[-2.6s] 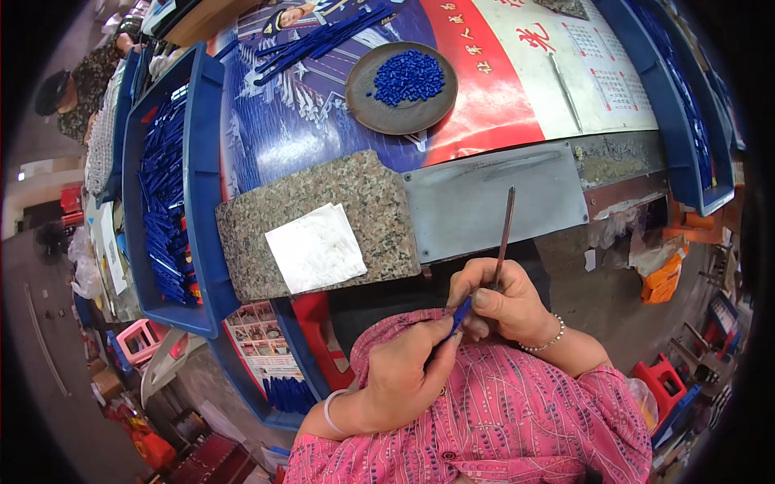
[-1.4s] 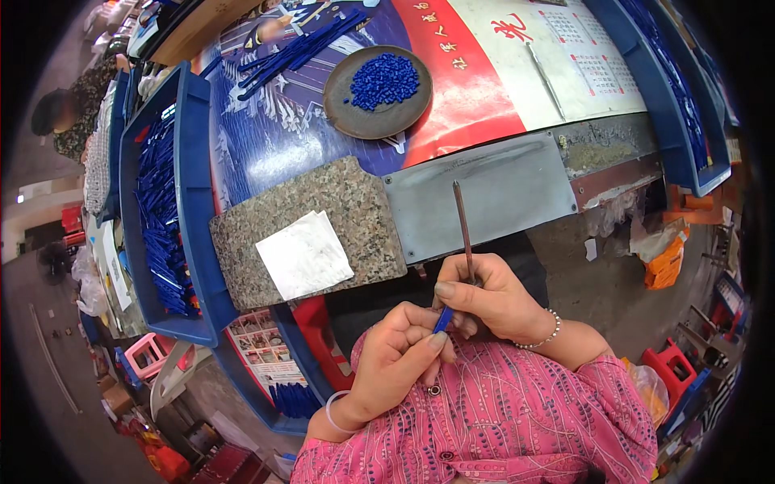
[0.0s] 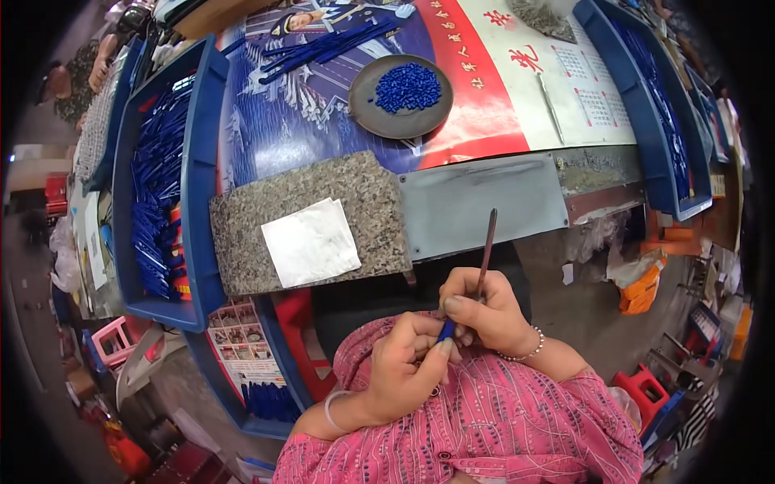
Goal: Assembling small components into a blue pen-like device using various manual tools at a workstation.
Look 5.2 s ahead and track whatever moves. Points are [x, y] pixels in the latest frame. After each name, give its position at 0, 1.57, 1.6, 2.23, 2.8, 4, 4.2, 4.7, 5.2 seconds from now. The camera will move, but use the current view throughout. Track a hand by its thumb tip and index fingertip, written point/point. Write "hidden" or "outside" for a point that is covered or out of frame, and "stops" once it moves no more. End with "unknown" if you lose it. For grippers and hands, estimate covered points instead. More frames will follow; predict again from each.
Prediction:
blue plastic stick with hooked end: [444, 333] [437, 319] [438, 318] [437, 327] [434, 318] [422, 333] [424, 331] [425, 330] [415, 339]
long metal screwdriver: [486, 260] [494, 256] [494, 255] [486, 268] [493, 254] [464, 257] [465, 257] [462, 256] [474, 252]
left hand: [441, 342]/[439, 332] [437, 328]/[428, 317] [436, 327]/[429, 315] [436, 336]/[430, 326] [427, 327]/[429, 310] [421, 327]/[429, 327] [425, 328]/[431, 326] [425, 328]/[431, 325] [417, 281]/[420, 278]
right hand: [446, 300]/[446, 308] [456, 293]/[438, 294] [455, 294]/[438, 294] [443, 306]/[437, 306] [451, 292]/[438, 293] [434, 290]/[438, 301] [436, 290]/[438, 303] [436, 290]/[437, 300] [440, 282]/[444, 295]

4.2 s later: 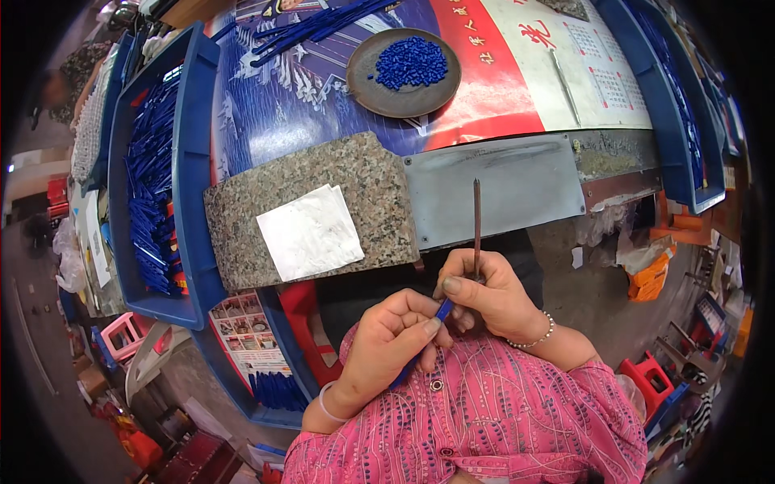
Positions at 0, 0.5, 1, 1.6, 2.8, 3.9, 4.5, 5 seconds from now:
blue plastic stick with hooked end: [435, 323] [436, 321] [425, 332] [413, 329] [448, 301] [455, 228] [429, 268] [410, 290]
long metal screwdriver: [477, 243] [474, 242] [487, 237] [473, 237] [492, 196] [498, 114] [473, 146] [455, 146]
left hand: [435, 319]/[441, 316] [436, 320]/[442, 316] [425, 265]/[428, 261] [442, 233]/[444, 223] [449, 298]/[457, 287] [466, 256]/[446, 222] [443, 278]/[423, 246] [410, 265]/[426, 261]
right hand: [446, 280]/[449, 292] [447, 279]/[448, 290] [451, 270]/[455, 284] [438, 271]/[444, 283] [456, 242]/[458, 255] [464, 151]/[439, 173] [434, 181]/[415, 205] [422, 197]/[422, 215]

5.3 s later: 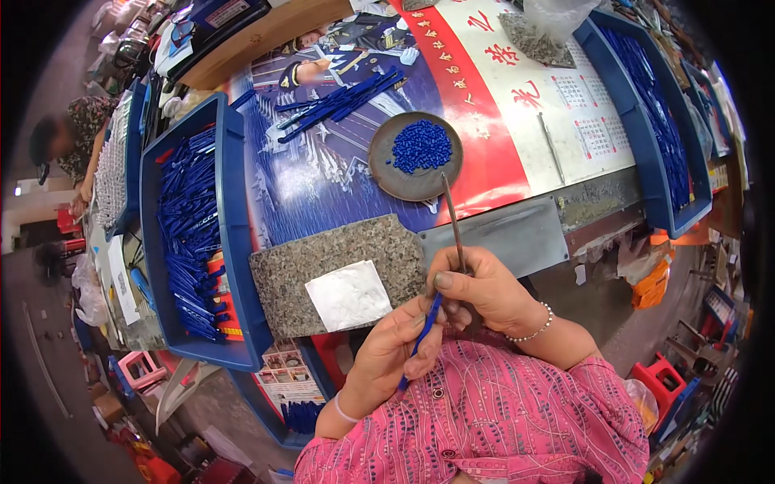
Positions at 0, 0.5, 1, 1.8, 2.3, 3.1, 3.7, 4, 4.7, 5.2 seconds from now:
blue plastic stick with hooked end: [424, 334] [423, 337] [436, 319] [424, 329] [433, 326] [443, 336] [439, 345] [438, 342] [441, 338] [432, 354]
long metal screwdriver: [458, 241] [458, 244] [468, 249] [466, 256] [463, 263] [468, 280] stops
left hand: [419, 314]/[441, 314] [419, 315]/[440, 316] [439, 329]/[437, 314] [435, 333]/[423, 319] [431, 336]/[436, 324] [442, 346]/[446, 333] [439, 346]/[446, 341] [440, 350]/[440, 336] [441, 349]/[441, 336] [434, 341]/[443, 338]
right hand: [436, 275]/[438, 289] [437, 280]/[438, 291] [442, 285]/[441, 290] [441, 290]/[434, 294] [437, 297]/[434, 299] [445, 310]/[443, 314] stops

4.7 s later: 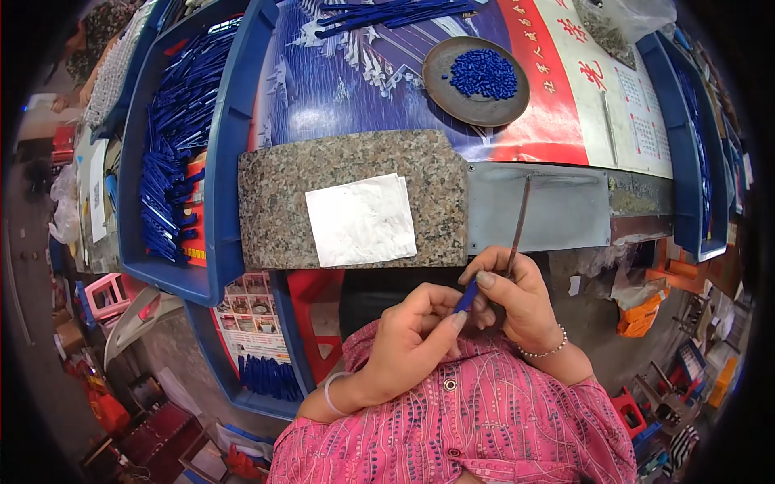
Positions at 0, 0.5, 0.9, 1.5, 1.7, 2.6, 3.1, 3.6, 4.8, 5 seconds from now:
blue plastic stick with hooked end: [463, 304] [447, 322] [437, 329] [437, 338] [437, 338] [433, 338] [452, 311] [450, 307] [394, 262] [399, 265]
long metal screwdriver: [516, 241] [509, 242] [505, 247] [500, 255] [498, 256] [491, 257] [499, 257] [506, 248] [487, 219] [461, 274]
left hand: [459, 319]/[461, 302] [453, 306]/[463, 305] [448, 301]/[464, 312] [449, 306]/[460, 323] [447, 305]/[458, 321] [439, 314]/[450, 316] [446, 320]/[456, 314] [438, 318]/[454, 324] [392, 279]/[415, 278] [399, 279]/[421, 284]
right hand: [480, 275]/[470, 277] [475, 275]/[469, 277] [472, 281]/[470, 284] [468, 293]/[464, 293] [466, 292]/[462, 292] [460, 288]/[449, 292] [467, 288]/[453, 292] [462, 286]/[452, 282] [441, 200]/[414, 224] [392, 264]/[397, 251]

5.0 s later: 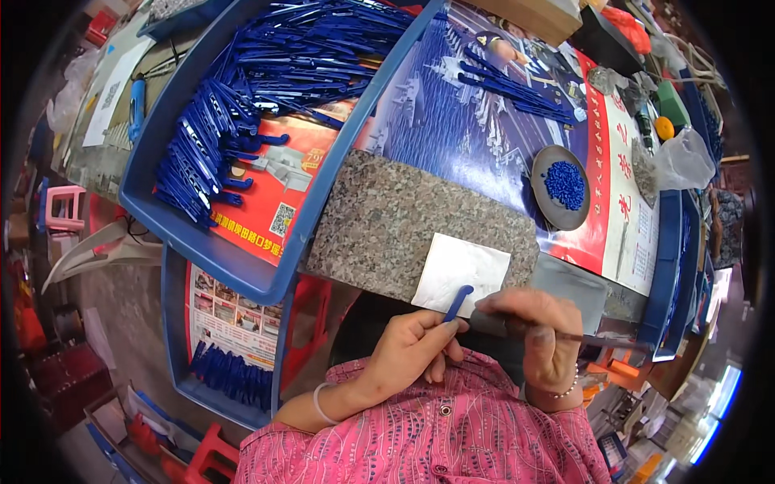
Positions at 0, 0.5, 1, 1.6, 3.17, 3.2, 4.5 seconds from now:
blue plastic stick with hooked end: [453, 311] [458, 314] [451, 317] [447, 324] [516, 358] [516, 358] [499, 372]
long metal screwdriver: [569, 335] [584, 420] [522, 352] [585, 343] [569, 327] [567, 327] [548, 329]
left hand: [453, 324]/[464, 332] [457, 325]/[460, 344] [454, 321]/[454, 347] [446, 337]/[459, 342] [492, 374]/[513, 353] [491, 374]/[512, 353] [492, 383]/[498, 364]
right hand: [544, 321]/[495, 305] [476, 330]/[466, 306] [467, 333]/[465, 300] [554, 334]/[523, 328] [528, 347]/[533, 348] [527, 348]/[532, 348] [524, 348]/[517, 350]

